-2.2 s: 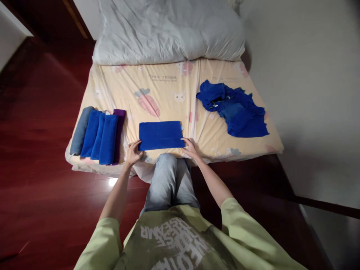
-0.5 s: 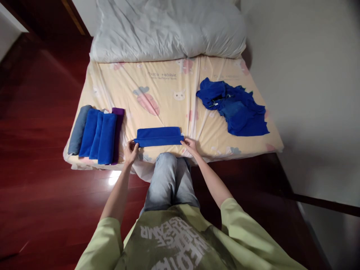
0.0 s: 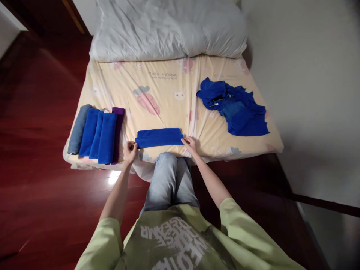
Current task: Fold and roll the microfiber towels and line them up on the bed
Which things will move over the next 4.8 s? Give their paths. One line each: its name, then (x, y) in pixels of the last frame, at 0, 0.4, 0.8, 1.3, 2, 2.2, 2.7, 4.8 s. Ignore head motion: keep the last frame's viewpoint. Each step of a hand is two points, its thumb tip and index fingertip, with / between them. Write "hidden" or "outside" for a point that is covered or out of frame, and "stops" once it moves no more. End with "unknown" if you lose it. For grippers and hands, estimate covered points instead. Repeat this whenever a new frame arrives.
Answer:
blue microfiber towel: (159, 137) (159, 137) (159, 137) (160, 141) (159, 144) (159, 148) (158, 142) (154, 137)
left hand: (136, 143)/(134, 143) (137, 144)/(135, 144) (137, 143)/(135, 144) (140, 150)/(143, 140) (139, 151)/(145, 142) (137, 157)/(144, 147) (138, 145)/(136, 140) (141, 145)/(145, 140)
right hand: (182, 139)/(184, 140) (180, 138)/(184, 141) (181, 137)/(184, 140) (182, 144)/(179, 137) (180, 147)/(173, 140) (181, 151)/(174, 143) (177, 140)/(178, 138) (170, 131)/(172, 137)

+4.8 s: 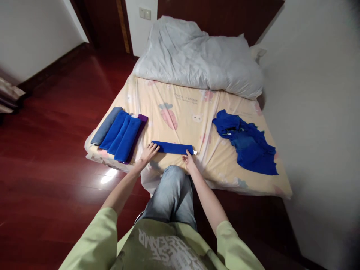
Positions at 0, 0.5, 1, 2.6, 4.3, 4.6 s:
blue microfiber towel: (172, 148) (157, 160) (112, 132) stops
blue microfiber towel with green trim: (245, 143) (245, 143) (245, 143) (245, 143) (248, 137) (263, 134)
left hand: (156, 151)/(160, 149) (144, 184)/(151, 179) (109, 158)/(114, 151) (173, 205)/(178, 196) unknown
right hand: (185, 146)/(184, 152) (170, 146)/(172, 150) unknown

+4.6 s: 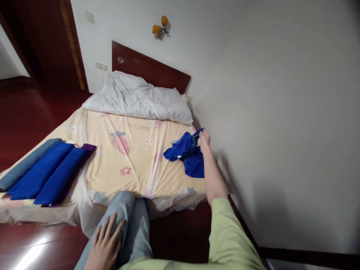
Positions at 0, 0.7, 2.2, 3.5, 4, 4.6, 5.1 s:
blue microfiber towel with green trim: (192, 149) (214, 137) (166, 159) (155, 190) (183, 186) (152, 187) (121, 179)
left hand: (122, 238)/(125, 221) (116, 237)/(122, 222) (158, 178)/(161, 175) (157, 174)/(164, 168) (133, 181)/(138, 179) (89, 155)/(89, 155) (21, 132)/(27, 128)

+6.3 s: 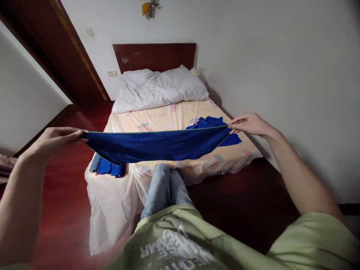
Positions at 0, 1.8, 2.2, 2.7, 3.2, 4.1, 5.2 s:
left hand: (87, 132)/(86, 132) (131, 169)/(133, 166) (150, 155)/(150, 152) (154, 158)/(153, 152) unknown

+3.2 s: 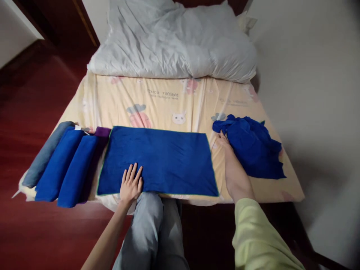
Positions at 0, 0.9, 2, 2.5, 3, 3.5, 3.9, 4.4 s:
right hand: (212, 136)/(217, 132) (189, 146)/(192, 137) (171, 254)/(172, 234) outside/(177, 250) (156, 238)/(156, 232) (158, 257)/(157, 243) outside/(156, 263) outside/(156, 263)

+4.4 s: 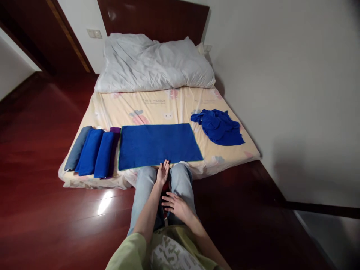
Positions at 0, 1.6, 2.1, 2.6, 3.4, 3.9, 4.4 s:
blue microfiber towel with green trim: (159, 145) (157, 145) (157, 142) (154, 126) (161, 150) (162, 153) (164, 160)
left hand: (162, 164)/(166, 160) (164, 164)/(166, 170) (165, 161)/(165, 170) (117, 133)/(119, 141) (89, 115)/(93, 120) (97, 125)/(98, 129) (105, 128)/(103, 132)
right hand: (173, 197)/(167, 193) (160, 121)/(159, 121) (160, 118)/(161, 116) unknown

